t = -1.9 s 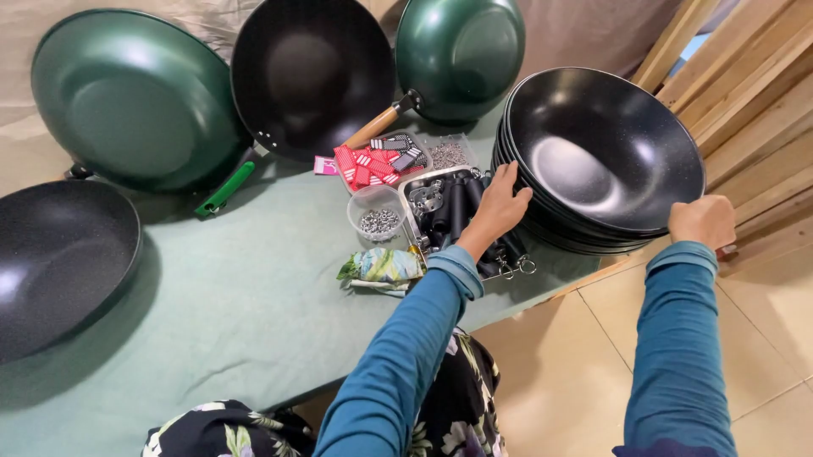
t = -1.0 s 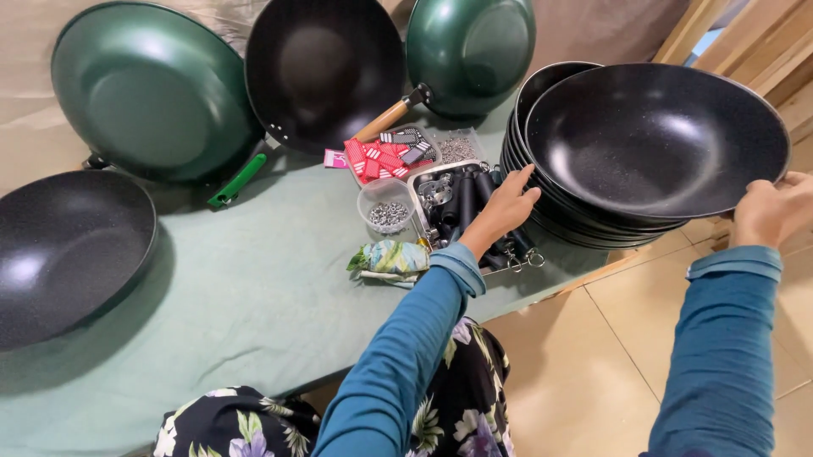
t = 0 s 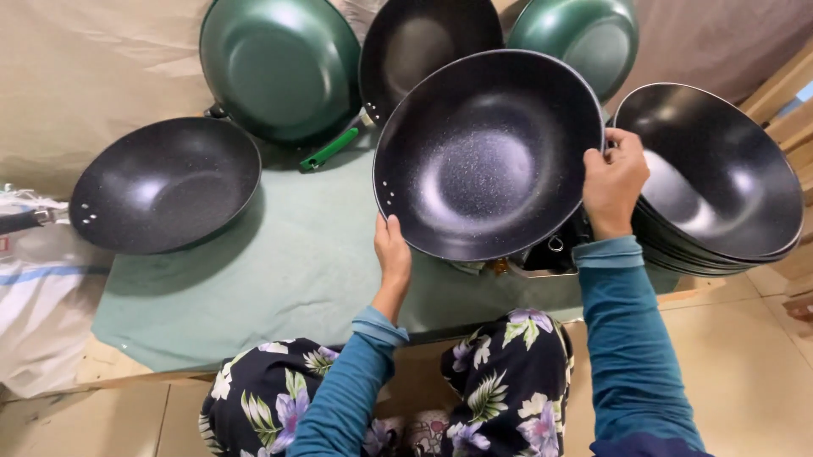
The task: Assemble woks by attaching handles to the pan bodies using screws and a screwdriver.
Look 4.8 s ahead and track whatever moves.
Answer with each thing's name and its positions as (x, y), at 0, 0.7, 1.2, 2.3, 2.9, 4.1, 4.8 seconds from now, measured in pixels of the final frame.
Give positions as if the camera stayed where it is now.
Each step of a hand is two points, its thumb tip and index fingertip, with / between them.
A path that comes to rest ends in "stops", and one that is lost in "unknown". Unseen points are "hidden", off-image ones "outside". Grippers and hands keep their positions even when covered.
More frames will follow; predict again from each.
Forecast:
green wok body with black interior: (488, 155) (414, 181) (375, 183) (343, 224) (348, 225) (350, 224) (352, 217)
rolled green patterned cloth: (475, 265) (475, 265) (475, 265) (475, 265) (475, 265) (453, 244) (371, 315)
left hand: (390, 215)/(384, 204) (438, 284)/(431, 258) (399, 280)/(407, 278) (272, 243)/(288, 240) (275, 244)/(299, 243) (348, 281)/(350, 294) (354, 273)/(361, 283)
right hand: (598, 157)/(604, 135) (481, 136)/(475, 115) (361, 119)/(354, 104) (405, 219)/(395, 202) (431, 243)/(438, 247) (465, 266)/(461, 232) (385, 295)/(385, 287)

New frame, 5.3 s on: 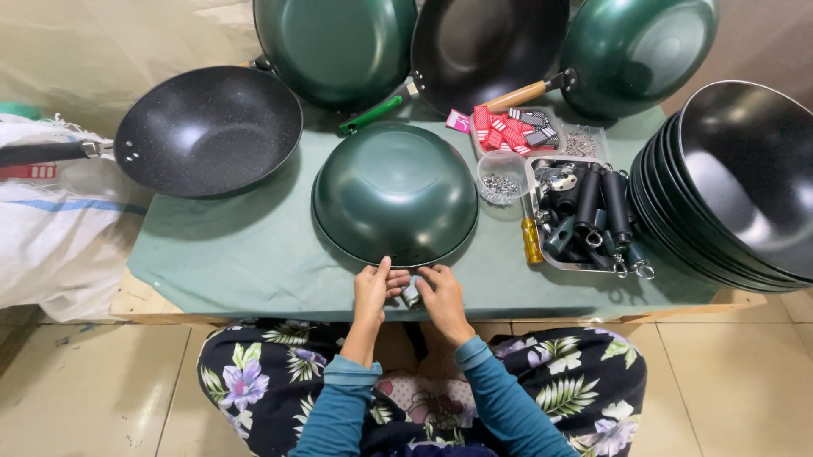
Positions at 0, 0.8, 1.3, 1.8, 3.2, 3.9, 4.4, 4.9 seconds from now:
green wok body with black interior: (395, 194) (403, 187) (403, 187) (403, 187) (403, 187) (406, 191) (402, 175) (398, 187)
rolled green patterned cloth: (412, 293) (413, 269) stops
chrome handle bracket: hidden hidden hidden hidden (440, 269) (423, 295) (429, 299) (440, 292)
left hand: (387, 257)/(390, 266) (384, 262)/(384, 278) (523, 212)/(523, 200) (535, 219)/(544, 186) (374, 260)/(371, 253) (372, 259)/(367, 260) (386, 238)/(380, 235) (390, 246)/(401, 247)
right hand: (418, 280)/(419, 270) (451, 261)/(444, 252) (555, 181)/(561, 169) (564, 172)/(560, 156) (449, 270)/(445, 264) (433, 299)/(432, 285) (438, 300)/(437, 285) (451, 297)/(455, 274)

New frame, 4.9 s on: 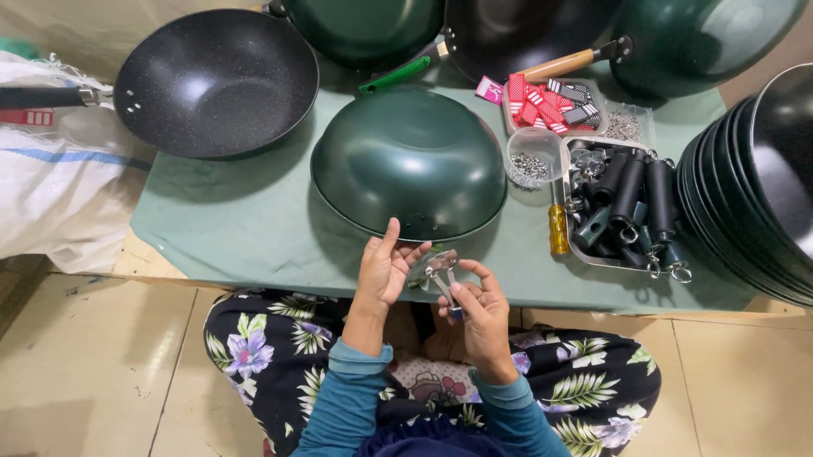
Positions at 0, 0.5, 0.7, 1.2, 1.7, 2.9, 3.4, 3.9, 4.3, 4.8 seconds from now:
chrome handle bracket: (445, 279) (436, 249) (434, 249) (436, 249) (434, 249) (432, 253) (431, 253) (428, 250) (423, 248) (420, 256)
left hand: (396, 225)/(408, 227) (404, 219)/(441, 233) (407, 220)/(440, 239) (423, 234)/(433, 256) (428, 242)/(433, 249) (428, 238)/(437, 249) (425, 240)/(432, 246) (426, 237)/(425, 228) (423, 231)/(422, 222) (411, 245)/(412, 239)
right hand: (456, 286)/(463, 262) (447, 259)/(433, 257) (443, 259)/(430, 253) (444, 261)/(431, 251) (444, 260)/(432, 249) (439, 263)/(429, 252) (439, 262)/(427, 252) (517, 213)/(511, 203) (532, 153)/(521, 148) (512, 165)/(508, 160)

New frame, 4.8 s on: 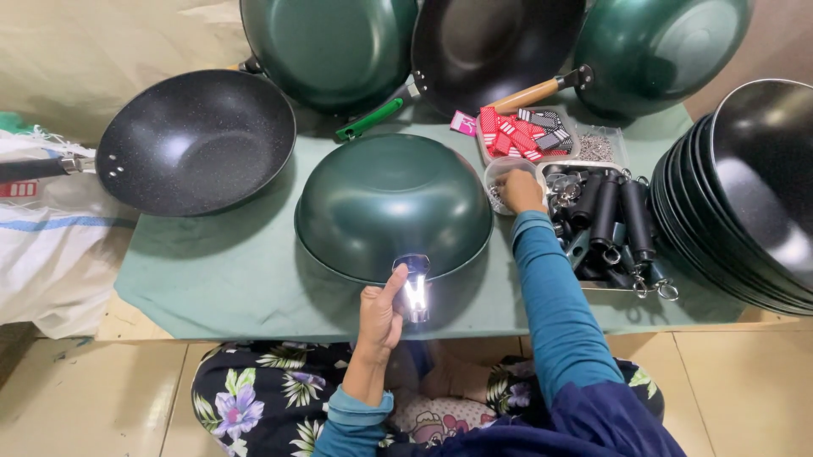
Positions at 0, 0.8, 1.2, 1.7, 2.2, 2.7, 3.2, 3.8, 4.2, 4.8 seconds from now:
small silver screw and nut: hidden hidden hidden hidden (511, 164) (519, 234) (491, 260) hidden hidden hidden
left hand: (404, 276)/(405, 270) (405, 286)/(405, 278) (405, 288)/(403, 279) (409, 284)/(407, 277) (407, 276)/(407, 269) (411, 272)/(411, 268) (411, 274)/(411, 267) (412, 269)/(412, 262) (410, 262)/(413, 263) (415, 264)/(417, 263)
right hand: (498, 187)/(494, 183) (497, 190)/(499, 189) (495, 188)/(494, 189) (495, 189)/(497, 188) (512, 163)/(514, 165) (524, 229)/(518, 229) (493, 265)/(494, 253) (453, 286)/(457, 266) (452, 272)/(451, 263) (436, 268)/(440, 273)

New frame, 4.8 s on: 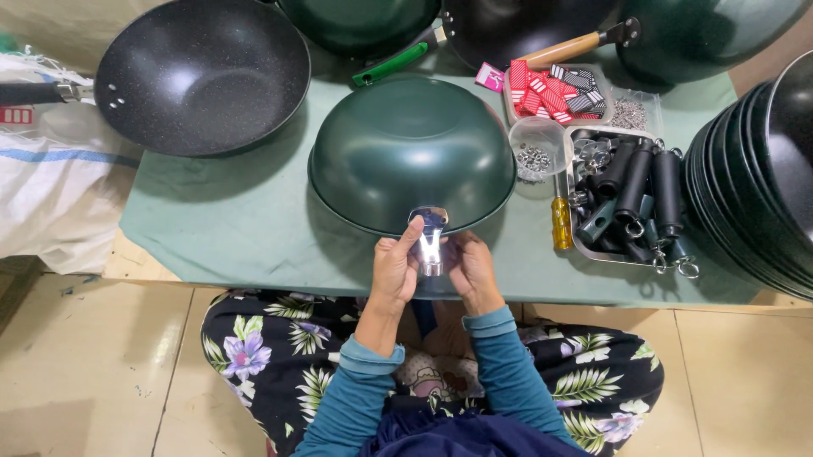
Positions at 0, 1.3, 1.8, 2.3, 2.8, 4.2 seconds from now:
green wok body with black interior: (412, 156) (419, 127) stops
chrome handle bracket: (431, 239) (434, 194) (432, 195) (434, 197) stops
left hand: (428, 219)/(430, 218) (431, 177)/(431, 181) (432, 176)/(432, 181) (434, 175)/(432, 184) (431, 179)/(432, 182) (437, 179)/(436, 199)
right hand: (447, 226)/(451, 232) (433, 176)/(432, 169) (428, 177)/(424, 172) (434, 176)/(432, 179) (434, 170)/(433, 175) (457, 172)/(446, 169)

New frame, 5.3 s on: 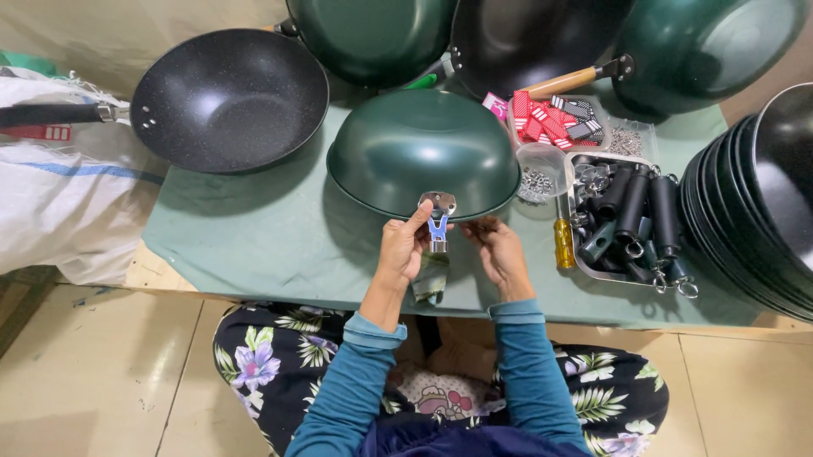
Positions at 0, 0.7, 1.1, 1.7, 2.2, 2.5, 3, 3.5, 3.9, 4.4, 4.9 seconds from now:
small silver screw and nut: hidden (526, 223) (465, 184) (433, 184) stops
left hand: (434, 202)/(435, 220) (427, 209)/(430, 213) (430, 190)/(429, 200) stops
right hand: (478, 233)/(479, 220) (536, 227)/(536, 215) (465, 194)/(468, 180) (437, 181)/(427, 180) (434, 185)/(434, 178) (433, 193)/(432, 175) (430, 187)/(437, 180) (433, 185)/(432, 182) (434, 185)/(439, 183) (428, 188)/(432, 186) (427, 190)/(426, 182)

